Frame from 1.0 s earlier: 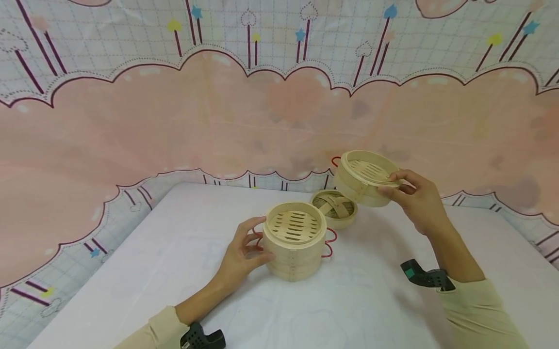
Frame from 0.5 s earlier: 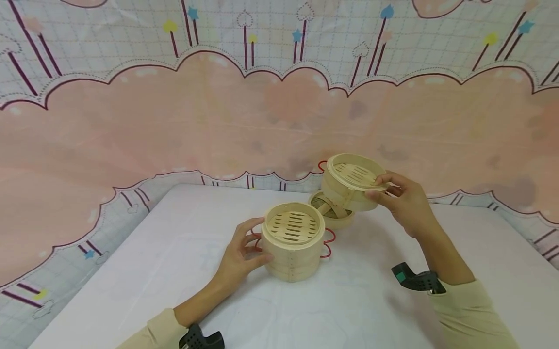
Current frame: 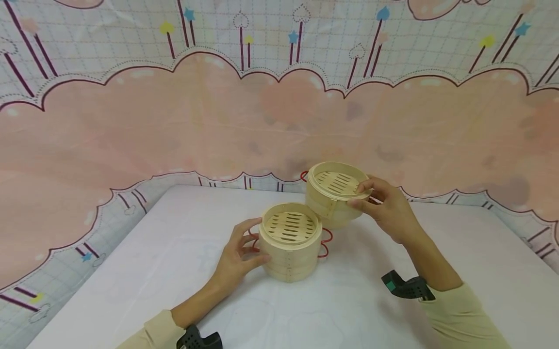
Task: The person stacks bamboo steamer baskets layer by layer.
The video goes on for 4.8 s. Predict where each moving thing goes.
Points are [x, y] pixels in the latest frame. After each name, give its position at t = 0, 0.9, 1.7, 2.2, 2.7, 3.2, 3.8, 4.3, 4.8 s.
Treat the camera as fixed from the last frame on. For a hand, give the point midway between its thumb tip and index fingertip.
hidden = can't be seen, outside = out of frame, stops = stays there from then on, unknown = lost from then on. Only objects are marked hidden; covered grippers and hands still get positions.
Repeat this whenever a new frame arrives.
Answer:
bamboo steamer basket with red handles: [337, 192] [323, 202] [308, 207] [303, 208] [298, 211] [296, 212] [294, 213] [291, 215] [289, 213]
right hand: [347, 198] [334, 207] [324, 214] [321, 214] [319, 219] [317, 219] [314, 221] [311, 223] [309, 223]

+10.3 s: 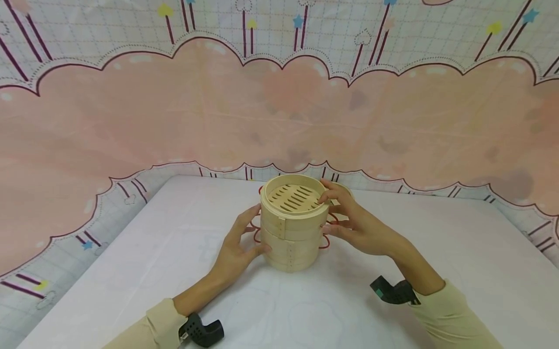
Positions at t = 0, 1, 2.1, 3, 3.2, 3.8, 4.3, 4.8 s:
right hand: [316, 217] [318, 215] [318, 208] [315, 208] [315, 209] [315, 210] [313, 213] [325, 193]

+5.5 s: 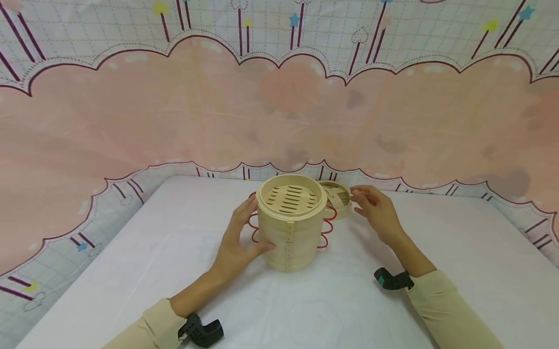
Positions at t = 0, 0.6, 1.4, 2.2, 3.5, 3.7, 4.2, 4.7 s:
woven bamboo steamer lid: [334, 198] [334, 198] [334, 199] [335, 203] [339, 186] [341, 182] [343, 176] [342, 171]
right hand: [346, 190] [332, 207] [329, 215] [334, 218] [345, 199] [347, 196] [353, 189] [354, 186]

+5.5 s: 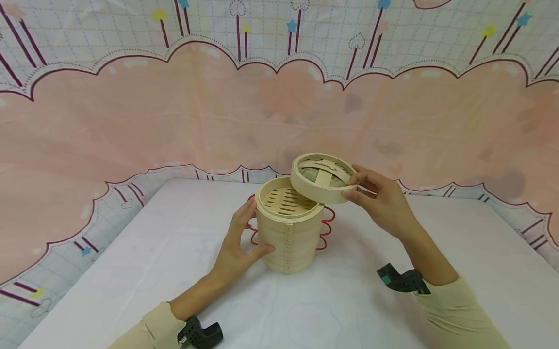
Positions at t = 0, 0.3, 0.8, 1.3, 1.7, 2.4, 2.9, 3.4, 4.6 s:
woven bamboo steamer lid: [324, 177] [320, 180] [311, 182] [302, 186] [296, 188] [292, 187] [291, 189] [289, 191] [288, 193]
right hand: [341, 191] [337, 192] [329, 193] [321, 197] [316, 199] [312, 200] stops

